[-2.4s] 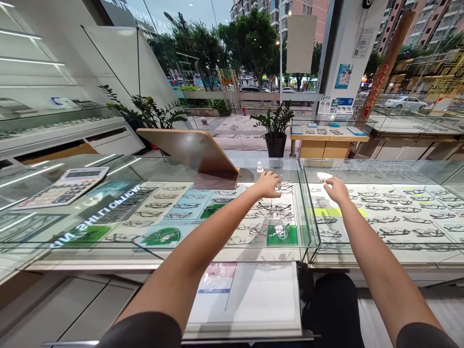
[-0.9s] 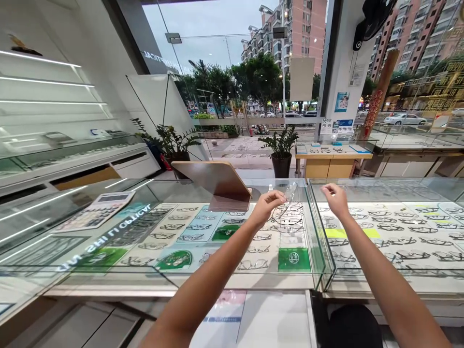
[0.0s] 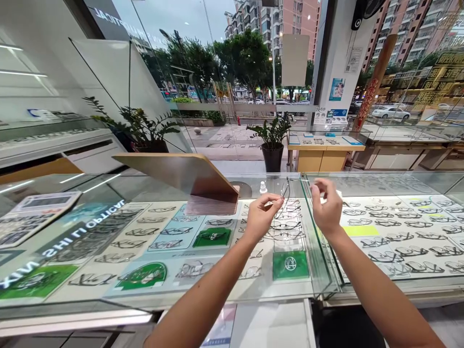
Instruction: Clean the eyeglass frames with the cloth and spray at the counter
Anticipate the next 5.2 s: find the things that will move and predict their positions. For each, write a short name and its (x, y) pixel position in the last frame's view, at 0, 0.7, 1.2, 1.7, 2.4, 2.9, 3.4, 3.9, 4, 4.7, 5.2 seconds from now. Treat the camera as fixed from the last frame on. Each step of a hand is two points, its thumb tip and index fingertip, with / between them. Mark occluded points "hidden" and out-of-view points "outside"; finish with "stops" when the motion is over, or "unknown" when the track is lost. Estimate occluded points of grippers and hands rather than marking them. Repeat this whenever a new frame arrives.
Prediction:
thin-rimmed eyeglasses: (289, 189) (291, 189) (283, 188) (287, 193) (290, 192) (291, 197) (284, 206) (283, 205) (282, 205) (290, 206) (301, 188)
small white spray bottle: (263, 189) (263, 189) (263, 189) (263, 189) (265, 191) (265, 192) (272, 206) (267, 203) (270, 204) (281, 213) (265, 197)
left hand: (284, 199)/(282, 202) (286, 200)/(285, 203) (277, 193)/(277, 195) (287, 201)/(286, 204) (269, 197)/(267, 188) (275, 191)/(276, 193) (275, 195)/(278, 207) (275, 194)/(272, 205) (277, 196)/(275, 205) (292, 210)/(287, 214) (276, 196)/(270, 201)
right hand: (312, 187)/(313, 182) (300, 198)/(306, 189) (305, 205)/(300, 195) (280, 212)/(280, 204) (286, 201)/(284, 195) (294, 196)/(291, 200) (285, 210)/(281, 215) (283, 215)/(281, 220) (283, 215)/(281, 220) (293, 201)/(287, 207) (300, 193)/(296, 198)

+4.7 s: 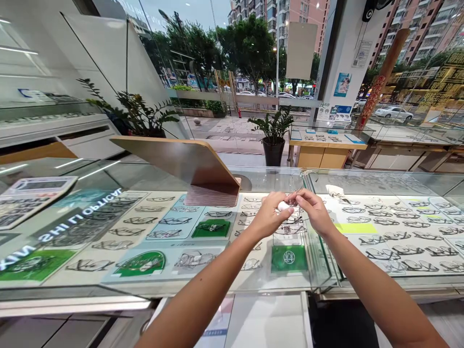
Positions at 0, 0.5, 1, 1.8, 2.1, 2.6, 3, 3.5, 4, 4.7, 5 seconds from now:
thin-rimmed eyeglasses: (294, 200) (305, 183) (357, 166) (359, 163) (361, 171) (360, 175) (359, 173) (360, 175) (354, 175) (322, 157) (299, 180)
small white spray bottle: (283, 207) (267, 191) (252, 187) (249, 187) (249, 188) stops
cream cleaning cloth: (335, 190) (335, 190) (335, 190) (335, 190) (335, 190) (337, 192) (335, 193) (336, 195) (330, 178) (303, 184) (295, 206)
left hand: (295, 204)/(288, 209) (278, 190)/(272, 195) (258, 191)/(254, 190) (260, 188)/(244, 171) (272, 195)/(265, 177) (333, 194)/(331, 190) (332, 198)/(328, 196) (329, 191)/(328, 196) (326, 164)/(324, 170) (300, 172)/(295, 173) (296, 189)/(292, 197)
right hand: (296, 195)/(290, 201) (304, 188)/(299, 193) (351, 167)/(349, 169) (354, 166)/(350, 169) (357, 170)/(353, 173) (358, 171)/(351, 175) (356, 170)/(349, 174) (355, 171)/(348, 175) (353, 171)/(348, 173) (309, 163)/(304, 168) (295, 180)/(290, 184)

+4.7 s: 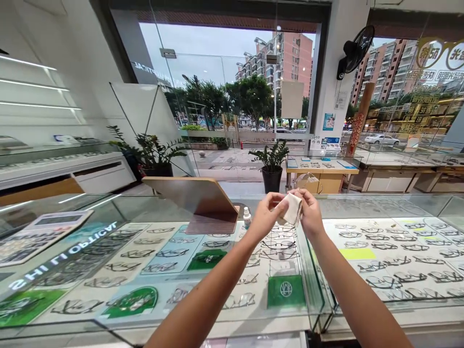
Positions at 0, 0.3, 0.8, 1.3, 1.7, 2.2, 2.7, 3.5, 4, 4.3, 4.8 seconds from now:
thin-rimmed eyeglasses: (305, 186) (288, 205) (285, 211) (284, 220) (285, 219) (287, 214) (285, 217) (285, 224) (285, 218) stops
cream cleaning cloth: (291, 209) (285, 230) (285, 227) (283, 228) (282, 228) (285, 227) (285, 228) stops
left hand: (288, 199)/(285, 199) (285, 213)/(284, 222) (283, 213)/(287, 224) (287, 216)/(286, 217) (289, 220)/(289, 216) (286, 217)/(291, 221) (291, 223)/(290, 220) (290, 225)/(291, 226) (286, 224)/(291, 222) (286, 221)/(288, 221) (289, 226)/(288, 224)
right hand: (294, 191)/(292, 195) (284, 206)/(281, 210) (285, 207)/(282, 212) (282, 210)/(276, 212) (284, 208)/(283, 211) (287, 206)/(287, 209) (287, 206)/(286, 211) (286, 209)/(286, 213) stops

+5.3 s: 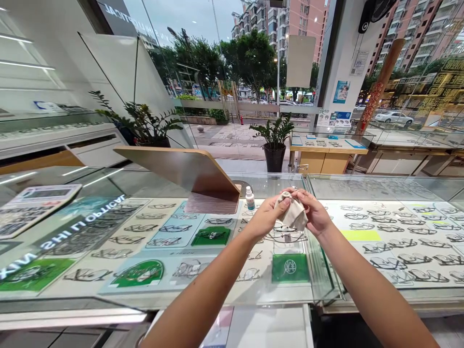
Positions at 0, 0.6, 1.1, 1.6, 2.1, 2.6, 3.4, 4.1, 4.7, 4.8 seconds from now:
thin-rimmed eyeglasses: (294, 200) (294, 198) (295, 193) (297, 188) (286, 197) (285, 199) (318, 154) (304, 160) (300, 163) (300, 158)
cream cleaning cloth: (293, 212) (292, 212) (290, 204) (281, 196) (281, 201) (280, 201) (258, 212) (252, 152) (268, 160) (266, 159)
left hand: (292, 199)/(298, 205) (293, 196)/(297, 200) (281, 186)/(284, 200) (271, 176)/(274, 188) (284, 191)/(284, 188) (279, 187)/(281, 194) (264, 176)/(261, 197) (288, 158)/(280, 131) (299, 168)/(297, 137) (301, 171)/(292, 139)
right hand: (296, 193)/(293, 196) (294, 193)/(293, 195) (297, 191)/(297, 195) (301, 191)/(300, 195) (284, 202)/(285, 207) (283, 203)/(284, 207) (321, 143)/(322, 157) (320, 153)/(320, 163) (309, 165)/(312, 176) (313, 159)/(311, 174)

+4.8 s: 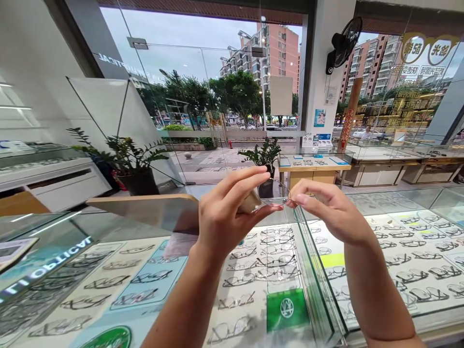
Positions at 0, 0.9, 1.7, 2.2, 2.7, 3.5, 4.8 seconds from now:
thin-rimmed eyeglasses: (281, 196) (281, 183) (277, 173) stops
cream cleaning cloth: (249, 201) (229, 207) (227, 202) (224, 200) (225, 198) (224, 196) (231, 191)
left hand: (284, 208)/(272, 180) (268, 190)/(241, 170) (256, 178)/(235, 162) (259, 180)/(235, 165) (259, 181)/(234, 169) (259, 182)/(236, 165) (266, 181)/(240, 170)
right hand: (292, 199)/(293, 211) (293, 190)/(304, 160) (296, 189)/(302, 162) (301, 182)/(307, 159) (299, 181)/(301, 163) (297, 183)/(299, 163) (299, 180)/(299, 161)

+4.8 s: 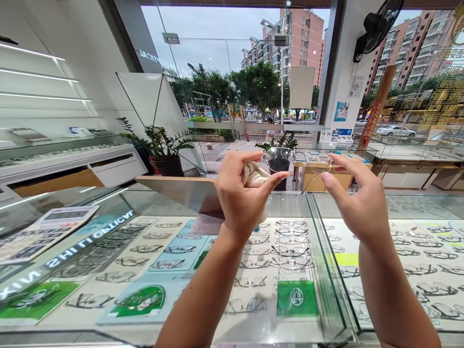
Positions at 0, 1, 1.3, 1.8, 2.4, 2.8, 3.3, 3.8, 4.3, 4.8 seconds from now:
cream cleaning cloth: (255, 179) (256, 182) (256, 182) (258, 181) (258, 182) (257, 182) (260, 178) (261, 185) (262, 187) (260, 183)
left hand: (289, 172)/(265, 158) (287, 171)/(267, 155) (287, 172)/(268, 155) (289, 172)/(270, 156) (289, 171)/(270, 157) (287, 169)/(269, 156) (292, 172)/(269, 157) (285, 165)/(266, 150) (282, 165)/(261, 146) (288, 174)/(256, 151)
right hand: (323, 173)/(323, 154) (321, 173)/(326, 158) (322, 173)/(327, 158) (324, 173)/(328, 158) (323, 173)/(330, 158) (323, 174)/(330, 155) (325, 173)/(325, 155) (320, 171)/(327, 145) (317, 175)/(331, 145) (346, 162)/(336, 155)

